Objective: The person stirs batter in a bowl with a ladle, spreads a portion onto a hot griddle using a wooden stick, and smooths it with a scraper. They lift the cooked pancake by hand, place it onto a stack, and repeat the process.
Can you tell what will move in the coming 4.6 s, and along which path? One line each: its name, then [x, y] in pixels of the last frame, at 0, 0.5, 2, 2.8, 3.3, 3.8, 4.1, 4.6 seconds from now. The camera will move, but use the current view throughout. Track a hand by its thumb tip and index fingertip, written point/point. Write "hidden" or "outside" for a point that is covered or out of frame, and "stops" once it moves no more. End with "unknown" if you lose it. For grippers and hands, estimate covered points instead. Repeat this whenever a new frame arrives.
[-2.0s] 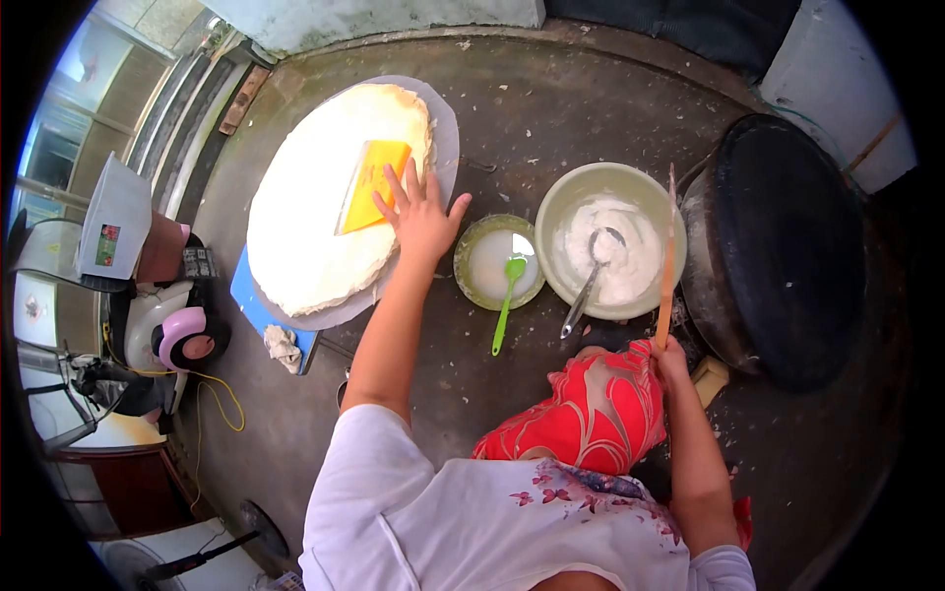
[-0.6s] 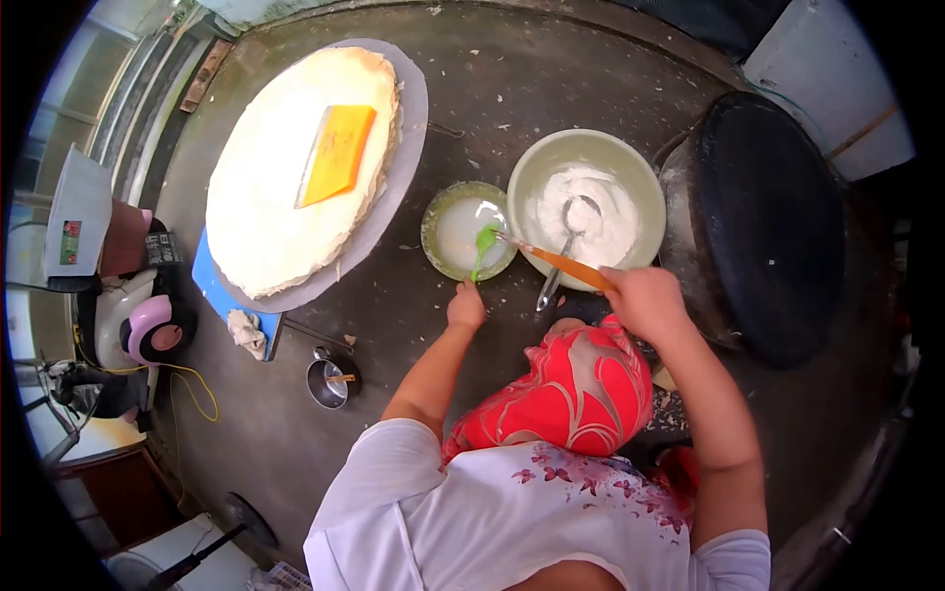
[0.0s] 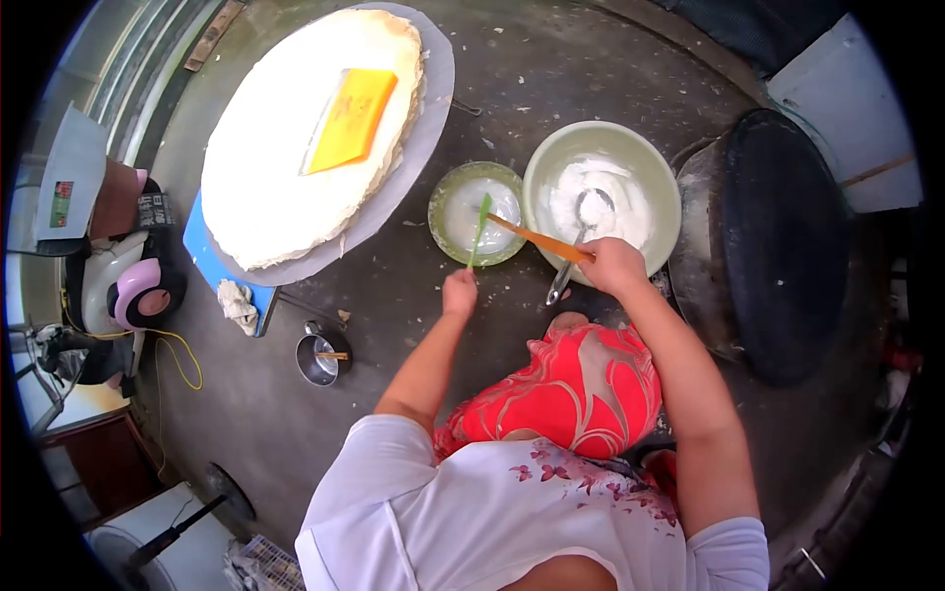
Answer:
long wooden spreading stick: [549, 244] [549, 242] [671, 346] [679, 349] [674, 350] [670, 343] [683, 348] [771, 329]
green plastic spoon: [478, 235] [470, 236] [580, 267] stops
metal ladle: [577, 241] [577, 241] [585, 197] [610, 248] [609, 272] [620, 260] [684, 239] [797, 195]
left hand: [468, 269]/[471, 279] [468, 266]/[473, 276] [574, 223]/[567, 224] [577, 263]/[566, 264] [595, 276]/[599, 292] [585, 273]/[597, 293] [634, 267]/[643, 287] [778, 204]/[780, 221]
right hand: [586, 266]/[582, 252] [600, 272]/[586, 256] [681, 428]/[682, 419] [683, 432]/[684, 423] [677, 431]/[678, 416] [681, 430]/[681, 419] [690, 436]/[694, 424] [747, 422]/[763, 401]

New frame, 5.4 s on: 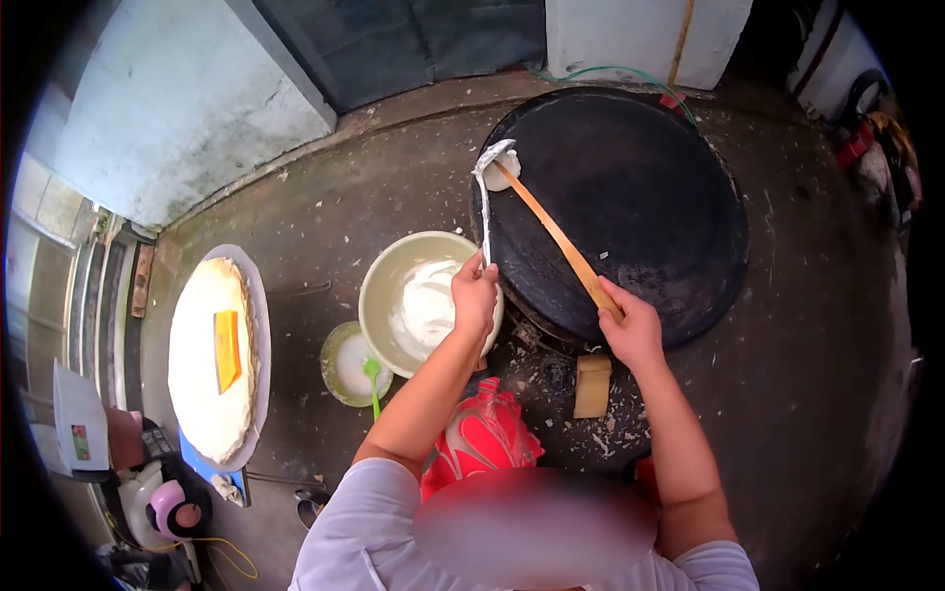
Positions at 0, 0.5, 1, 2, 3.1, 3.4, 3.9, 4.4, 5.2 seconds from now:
long wooden spreading stick: [561, 239] [587, 239] [567, 207] [583, 168] [584, 161] [627, 164] [641, 156] [684, 182] [727, 198]
metal ladle: [486, 222] [491, 188] [472, 124] [428, 338] [429, 334] [428, 335] [432, 333] [429, 331] [400, 335]
left hand: [496, 264]/[495, 250] [491, 212]/[499, 211] [461, 151]/[493, 132] [421, 362]/[433, 349] [423, 359]/[435, 350] [423, 360]/[434, 350] [423, 359]/[435, 351] [422, 358]/[435, 350] [395, 361]/[407, 349]
right hand: [606, 312]/[606, 279] [636, 311]/[634, 279] [609, 267]/[599, 236] [610, 226]/[609, 198] [615, 214]/[621, 187] [636, 221]/[645, 193] [645, 208]/[654, 181] [675, 243]/[696, 213] [735, 238]/[735, 223]

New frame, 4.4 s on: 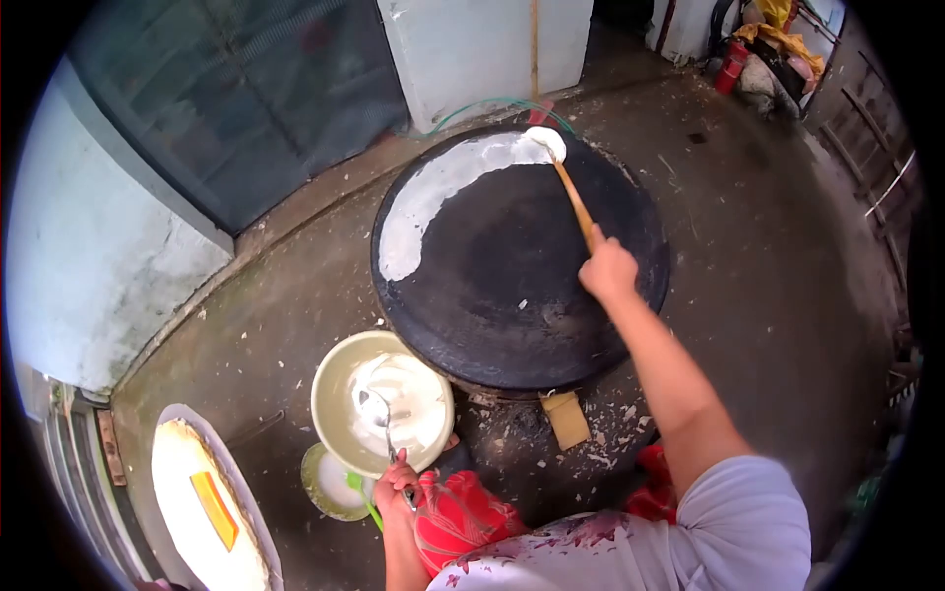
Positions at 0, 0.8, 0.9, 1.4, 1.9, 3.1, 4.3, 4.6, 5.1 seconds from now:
long wooden spreading stick: [576, 199] [623, 193] [610, 201] [601, 204] [557, 229] [574, 250] [521, 408] [438, 366] [420, 382]
metal ladle: [388, 436] [362, 454] [355, 459] [384, 453] [365, 468] [363, 476] [352, 495] [342, 495] [337, 496]
left hand: [393, 462]/[401, 451] [368, 478]/[374, 464] [360, 484]/[369, 468] [388, 486]/[401, 468] [372, 494]/[383, 478] [365, 495]/[381, 483] [355, 512]/[370, 502] [347, 516]/[363, 505] [344, 518]/[359, 506]
right hand: [588, 262]/[597, 224] [645, 228]/[641, 212] [636, 226]/[628, 213] [620, 230]/[611, 222] [590, 252]/[583, 243] [596, 288]/[587, 276] [558, 457]/[554, 427] [464, 411]/[465, 375] [434, 436]/[438, 394]

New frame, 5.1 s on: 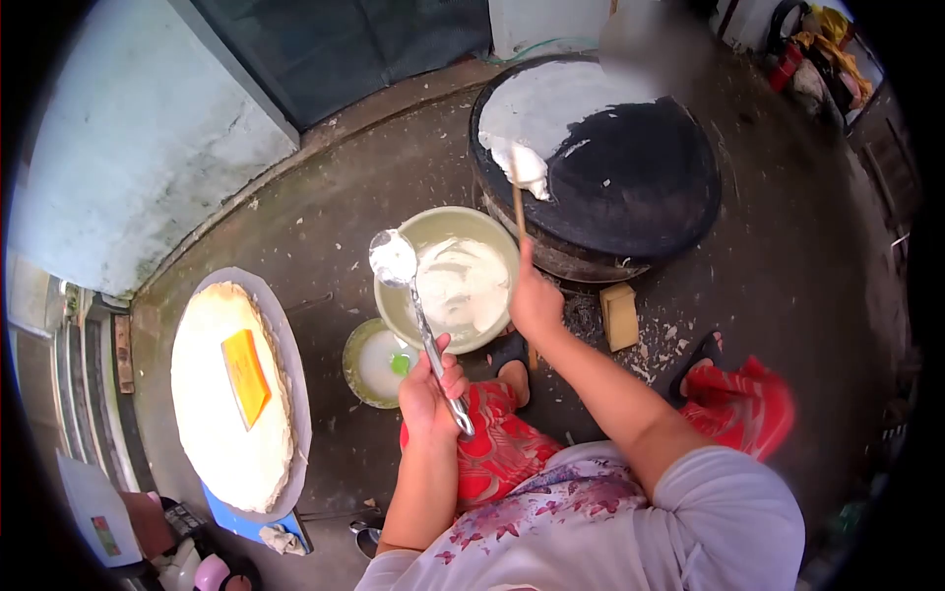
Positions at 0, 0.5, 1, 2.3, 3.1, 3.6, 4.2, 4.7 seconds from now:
long wooden spreading stick: [520, 225] [523, 224] [582, 256] [615, 277] [692, 252] [717, 231] [720, 155] [708, 133]
metal ladle: [422, 325] [429, 328] [437, 330] [467, 317] [494, 302] [507, 283] [521, 254] [517, 245]
right hand: [523, 283]/[534, 239] [521, 279]/[535, 235] [569, 306]/[588, 264] [641, 325]/[639, 298] [715, 288]/[711, 265] [744, 256]/[735, 235] [740, 182]/[731, 162] [731, 158]/[718, 137]

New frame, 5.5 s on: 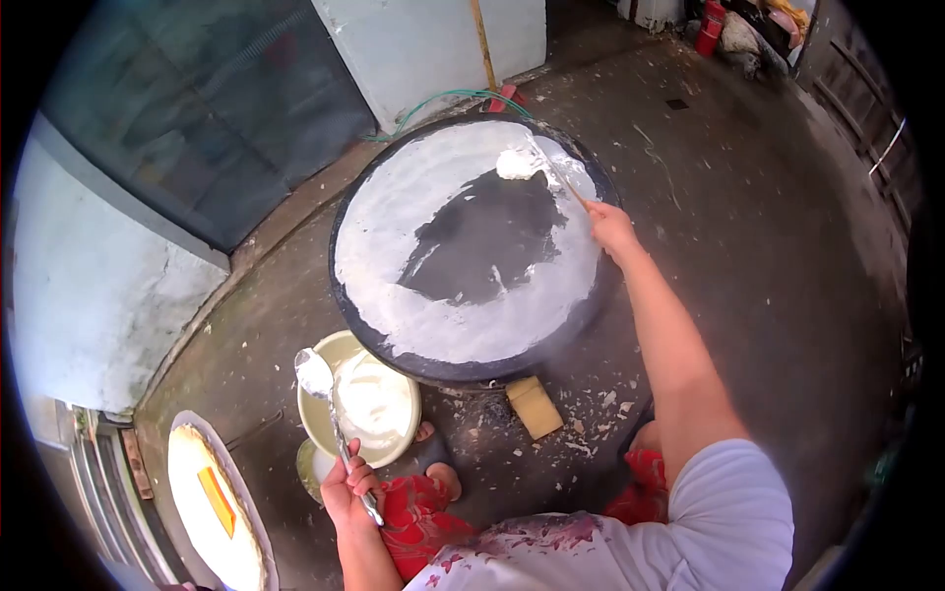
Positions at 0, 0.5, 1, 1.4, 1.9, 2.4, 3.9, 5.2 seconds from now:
long wooden spreading stick: [573, 192] [556, 224] [515, 254] [506, 276] [517, 291] [492, 301] [596, 243] [527, 346]
metal ladle: [338, 431] [332, 444] [327, 452] [325, 456] [324, 462] [323, 464] [332, 458] [334, 466]
left hand: [337, 455]/[352, 443] [332, 466]/[348, 455] [329, 473]/[343, 462] [327, 476]/[342, 465] [325, 478]/[339, 469] [325, 481]/[340, 471] [330, 475]/[345, 464] [333, 482]/[348, 473]
right hand: [585, 217]/[576, 208] [577, 253]/[572, 243] [541, 272]/[533, 262] [532, 292]/[524, 279] [539, 318]/[527, 295] [519, 350]/[511, 322] [617, 266]/[607, 257] [557, 357]/[546, 342]

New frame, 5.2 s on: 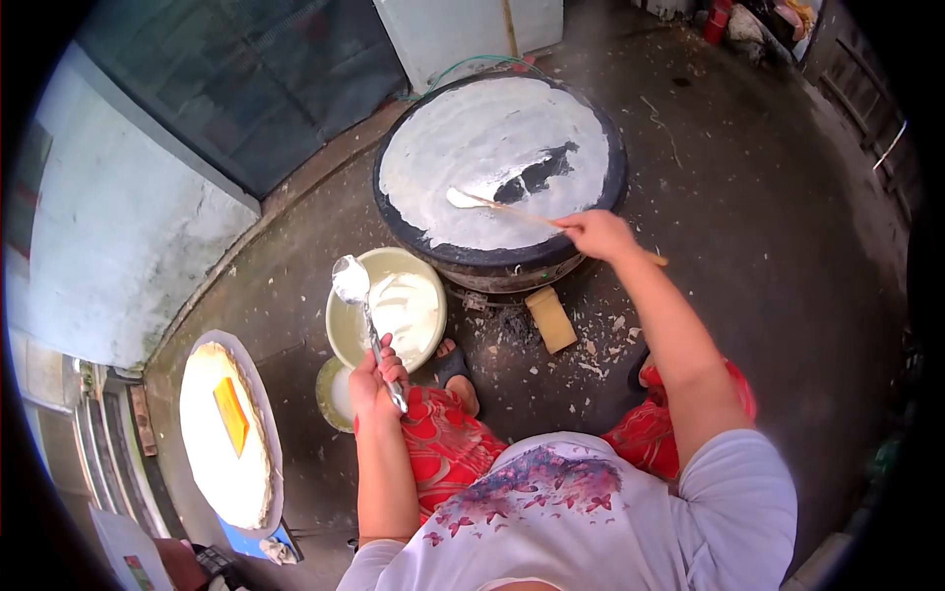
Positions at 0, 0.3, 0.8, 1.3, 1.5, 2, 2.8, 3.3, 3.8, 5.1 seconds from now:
long wooden spreading stick: [549, 223] [523, 243] [543, 252] [599, 198] [598, 205] [633, 199] [588, 234] [528, 273] [511, 299] [601, 252]
metal ladle: [372, 329] [369, 333] [373, 332] [380, 328] [380, 328] [382, 328] [394, 324] [449, 292] [457, 289] [389, 360]
right hand: [574, 232]/[564, 222] [552, 269]/[538, 244] [574, 275]/[563, 250] [619, 253]/[615, 225] [619, 247]/[621, 226] [644, 240]/[638, 230] [603, 280]/[597, 266] [559, 311]/[555, 295] [526, 317]/[522, 299] [607, 294]/[611, 275]

